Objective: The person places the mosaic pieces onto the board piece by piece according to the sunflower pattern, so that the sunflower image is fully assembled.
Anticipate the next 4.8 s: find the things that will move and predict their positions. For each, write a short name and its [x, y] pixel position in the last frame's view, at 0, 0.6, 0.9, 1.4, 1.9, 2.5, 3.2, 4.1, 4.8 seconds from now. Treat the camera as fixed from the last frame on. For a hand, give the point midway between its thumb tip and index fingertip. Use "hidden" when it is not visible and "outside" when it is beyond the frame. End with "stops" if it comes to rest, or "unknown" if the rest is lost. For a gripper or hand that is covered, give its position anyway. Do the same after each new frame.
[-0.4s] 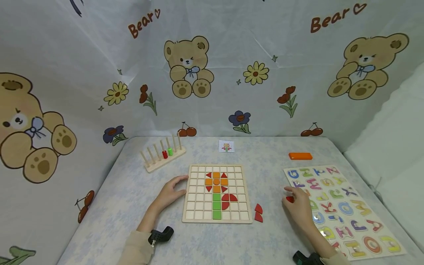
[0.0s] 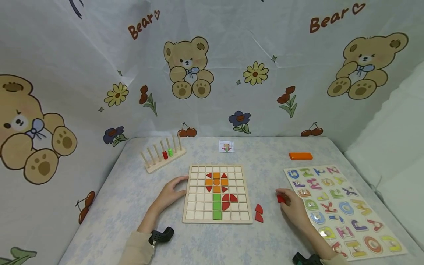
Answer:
red quarter-circle mosaic piece: [280, 199] [273, 197] [253, 192] [214, 192] [200, 197] stops
right hand: [282, 197] [273, 195] [253, 190] [213, 191] [200, 196] [201, 195] [233, 189] [259, 204] [257, 201]

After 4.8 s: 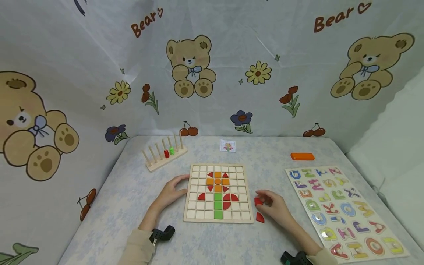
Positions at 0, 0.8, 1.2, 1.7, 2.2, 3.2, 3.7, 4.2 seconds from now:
red quarter-circle mosaic piece: [258, 201] [219, 192] [211, 194] stops
right hand: [259, 201] [218, 190] [210, 191] [208, 193] [219, 191] [261, 214] stops

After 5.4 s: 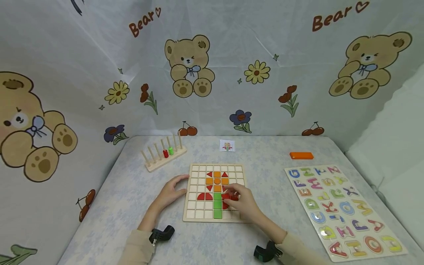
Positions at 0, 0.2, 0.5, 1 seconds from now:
red quarter-circle mosaic piece: [227, 197] [213, 198] [209, 201] [209, 203]
right hand: [227, 195] [213, 196] [208, 200] [208, 201]

